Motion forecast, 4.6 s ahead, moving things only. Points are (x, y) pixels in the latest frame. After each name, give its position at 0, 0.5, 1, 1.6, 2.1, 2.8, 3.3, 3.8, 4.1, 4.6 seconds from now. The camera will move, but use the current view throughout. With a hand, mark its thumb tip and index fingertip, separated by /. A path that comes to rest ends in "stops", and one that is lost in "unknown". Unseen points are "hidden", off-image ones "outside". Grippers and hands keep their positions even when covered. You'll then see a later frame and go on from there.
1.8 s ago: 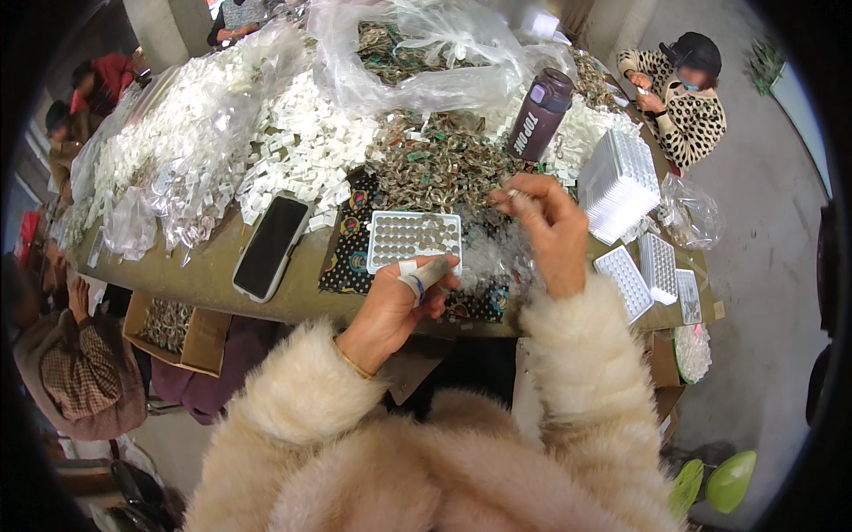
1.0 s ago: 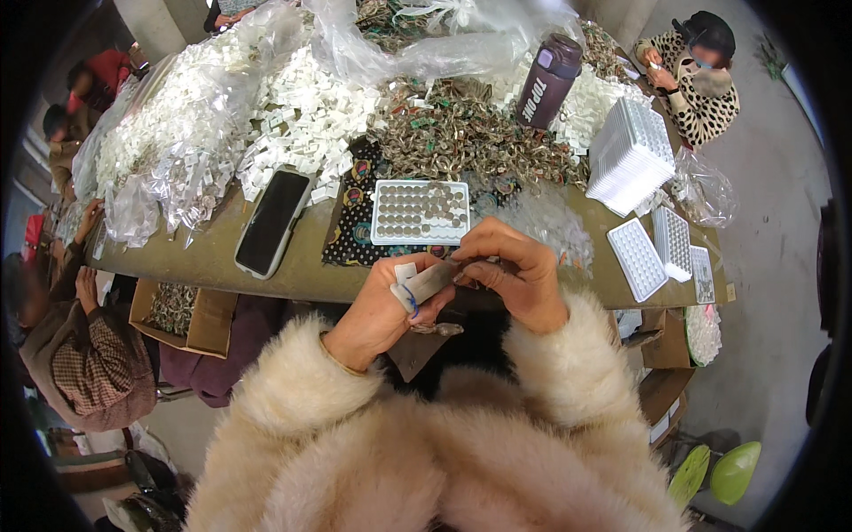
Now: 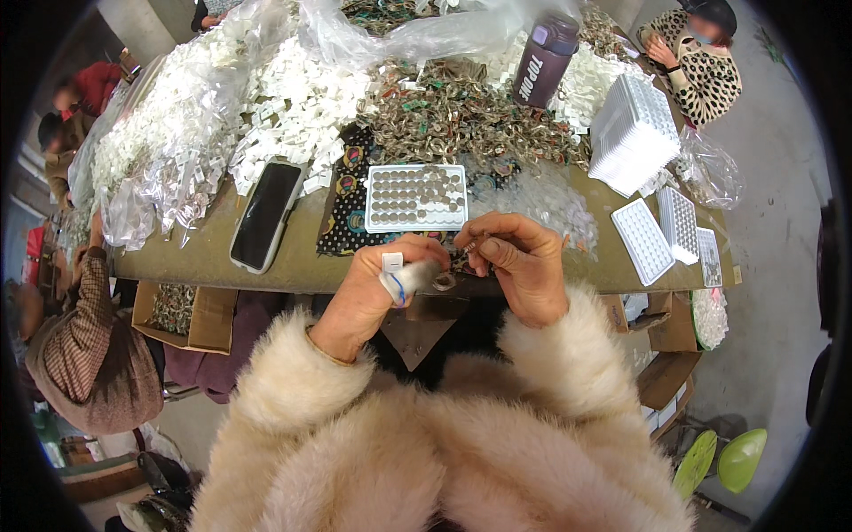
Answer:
figure-8 LED light module with clear base: (445, 277) (457, 320) (470, 299) (459, 305) (450, 286) (435, 263) stops
white plastic battery cover: (393, 262) (430, 260) (435, 255) (435, 253) (429, 248) (412, 240) (405, 240) (413, 246) stops
left hand: (426, 264)/(446, 261) (410, 240)/(442, 218) (427, 258)/(439, 263) (426, 262)/(433, 253) (430, 263)/(422, 255) (421, 253)/(428, 238) (414, 248)/(426, 238) (431, 259)/(432, 241) (429, 256)/(427, 237) (428, 258)/(428, 234)
right hand: (476, 249)/(469, 227) (433, 274)/(427, 262) (463, 243)/(460, 232) (450, 269)/(443, 254) (444, 274)/(436, 239) (449, 260)/(448, 255) (444, 257)/(447, 253) (448, 269)/(452, 263) (449, 266)/(451, 258) (450, 255)/(450, 253)

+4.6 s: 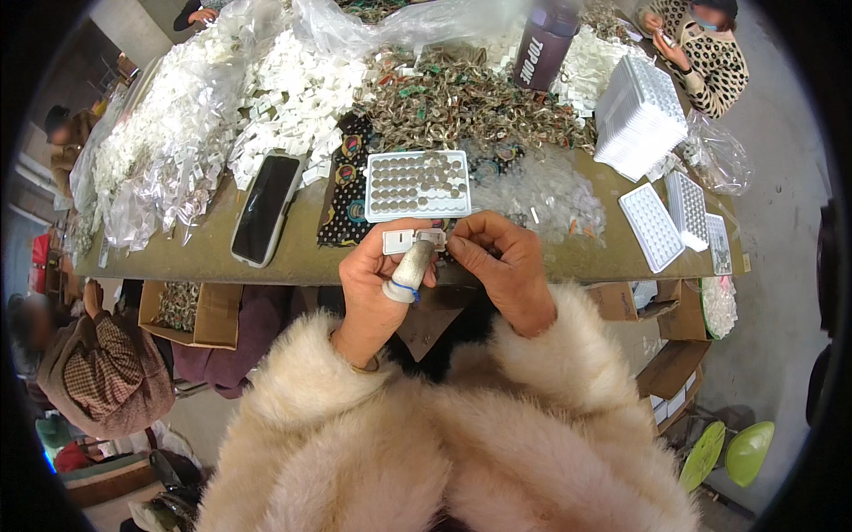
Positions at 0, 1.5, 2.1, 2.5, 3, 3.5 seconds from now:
figure-8 LED light module with clear base: (441, 250) (386, 268) (390, 271) (397, 273) (377, 275) (380, 274)
white plastic battery cover: (410, 241) (386, 206) (385, 202) (397, 201) (378, 209) (380, 211)
left hand: (429, 247)/(429, 222) (387, 228)/(401, 224) (389, 230)/(404, 224) (393, 233)/(403, 227) (382, 230)/(390, 228) (384, 231)/(393, 228)
right hand: (452, 243)/(452, 241) (432, 200)/(433, 197) (423, 207)/(417, 194) (408, 217)/(402, 207) (421, 201)/(414, 197) (408, 202)/(411, 193)

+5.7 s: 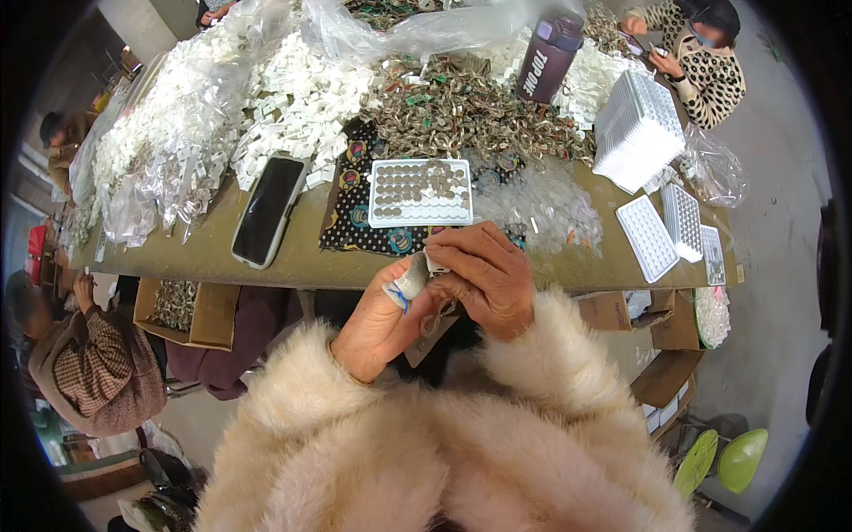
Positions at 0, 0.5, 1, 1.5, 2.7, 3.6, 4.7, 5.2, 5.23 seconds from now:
figure-8 LED light module with clear base: (437, 306) (450, 316) (447, 308) (447, 320) (453, 290) (447, 289) (438, 280) (441, 289) (442, 289)
white plastic battery cover: (434, 261) (447, 272) (437, 266) (444, 281) (474, 254) (459, 255) (444, 252) (450, 260) (449, 261)
left hand: (426, 268)/(447, 257) (439, 300)/(460, 297) (424, 267)/(448, 260) (437, 280)/(461, 281) (467, 257)/(480, 252) (446, 248)/(464, 248) (435, 258)/(447, 239) (434, 256)/(449, 251) (434, 256)/(449, 252)
right hand: (433, 282)/(437, 250) (452, 267)/(445, 265) (434, 283)/(438, 250) (443, 295)/(449, 264) (512, 227)/(512, 227) (474, 250)/(478, 246) (473, 259)/(478, 250) (462, 260)/(466, 255) (462, 260)/(464, 255)

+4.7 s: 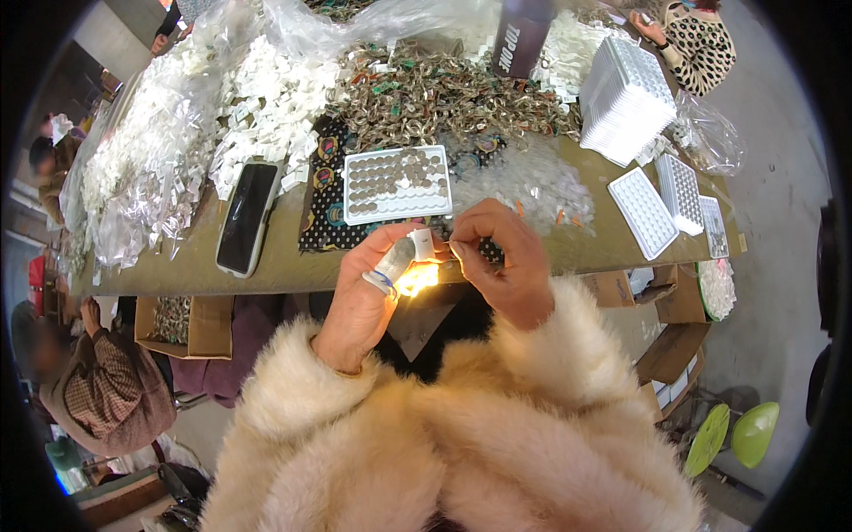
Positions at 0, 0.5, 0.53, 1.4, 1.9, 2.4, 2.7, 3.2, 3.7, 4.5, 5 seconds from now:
figure-8 LED light module with clear base: (418, 275) (422, 285) (423, 284) (401, 291) (408, 297) (403, 297) (402, 292) (399, 294) (397, 297) hidden hidden
white plastic battery cover: (422, 245) (429, 253) (428, 254) (393, 236) hidden hidden hidden hidden hidden hidden hidden
figure-8 LED light module with clear base: hidden hidden hidden hidden hidden hidden hidden hidden (509, 112) (464, 158) (451, 172)
left hand: (412, 253)/(425, 231) (411, 251)/(429, 243) (412, 251)/(429, 244) (369, 234)/(399, 220) (391, 231)/(414, 242) (392, 229)/(414, 231) (391, 223)/(411, 227) (386, 225)/(410, 227) (391, 223)/(413, 225) (424, 150)/(432, 146) (427, 156)/(442, 149)
right hand: (453, 250)/(457, 240) (441, 252)/(444, 246) (442, 252)/(443, 247) (478, 191)/(472, 183) (464, 171)/(464, 168) (475, 158)/(475, 152) (453, 159)/(434, 138) (485, 145)/(481, 120) (503, 115)/(503, 113) (496, 165)/(492, 160) (464, 187)/(466, 156)

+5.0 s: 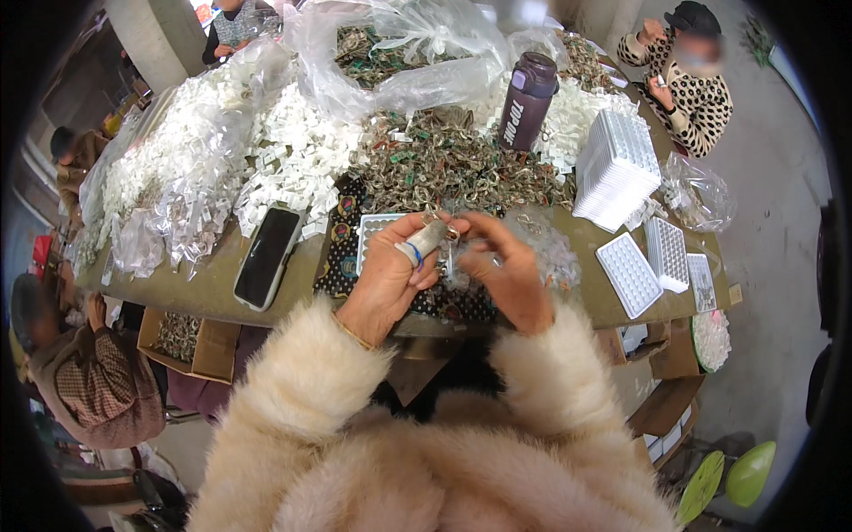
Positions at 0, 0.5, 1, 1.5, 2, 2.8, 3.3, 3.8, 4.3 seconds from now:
figure-8 LED light module with clear base: (453, 239) (442, 258) (399, 303) (357, 347) (320, 386) (379, 372) (420, 365) (405, 319) (342, 349)
white plastic battery cover: hidden hidden hidden hidden hidden hidden hidden (367, 276) (327, 299)
left hand: (433, 224)/(446, 218) (384, 250)/(386, 228) (389, 337)/(385, 330) (313, 395)/(316, 388) (326, 395)/(330, 386) (371, 382)/(381, 377) (315, 194)/(309, 187) (335, 283)/(340, 279) (338, 311)/(352, 300)
right hand: (463, 253)/(467, 225) (449, 274)/(440, 247) (397, 335)/(371, 327) (306, 384)/(295, 384) (320, 383)/(309, 383) (390, 362)/(380, 353) (431, 348)/(427, 330) (397, 302)/(395, 274) (358, 319)/(348, 306)

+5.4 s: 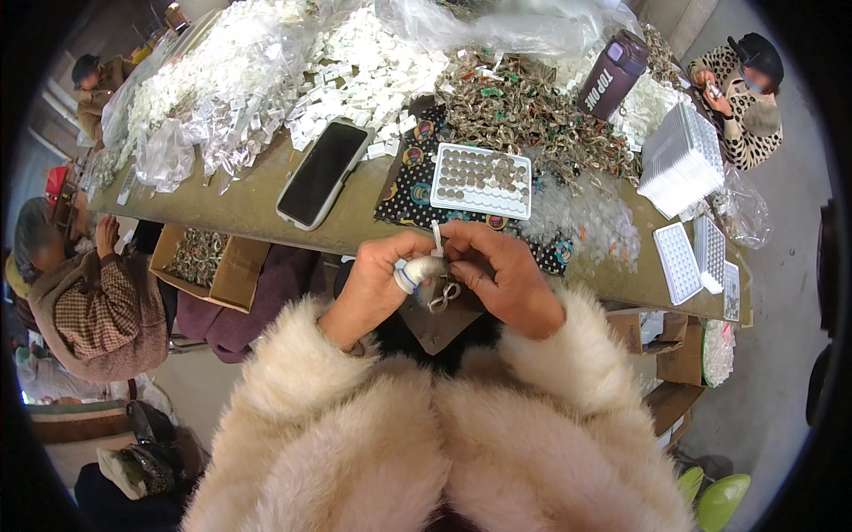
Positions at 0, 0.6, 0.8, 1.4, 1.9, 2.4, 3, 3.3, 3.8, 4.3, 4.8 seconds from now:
figure-8 LED light module with clear base: (443, 289) (440, 260) (436, 282) (439, 278) (449, 276) (441, 271) (451, 266) (454, 266) (468, 262) (476, 274) (447, 285)
white plastic battery cover: (437, 239) (419, 237) (418, 235) (429, 232) (451, 227) (443, 220) (457, 225) (462, 216) (469, 218) (475, 218) (462, 224)
left hand: (436, 264)/(435, 261) (433, 250)/(438, 229) (425, 246)/(441, 235) (434, 245)/(450, 236) (442, 260)/(454, 250) (445, 239)/(456, 240) (460, 247)/(467, 236) (465, 243)/(473, 237) (469, 248)/(476, 244) (471, 253)/(477, 249) (461, 244)/(469, 249)
right hand: (457, 268)/(444, 237) (452, 259)/(459, 247) (459, 260)/(460, 254) (460, 257)/(468, 238) (458, 268)/(447, 231) (533, 193)/(535, 183) (529, 205)/(531, 192) (523, 210)/(524, 202) (475, 240)/(486, 229) (479, 244)/(482, 235) (516, 189)/(517, 184)

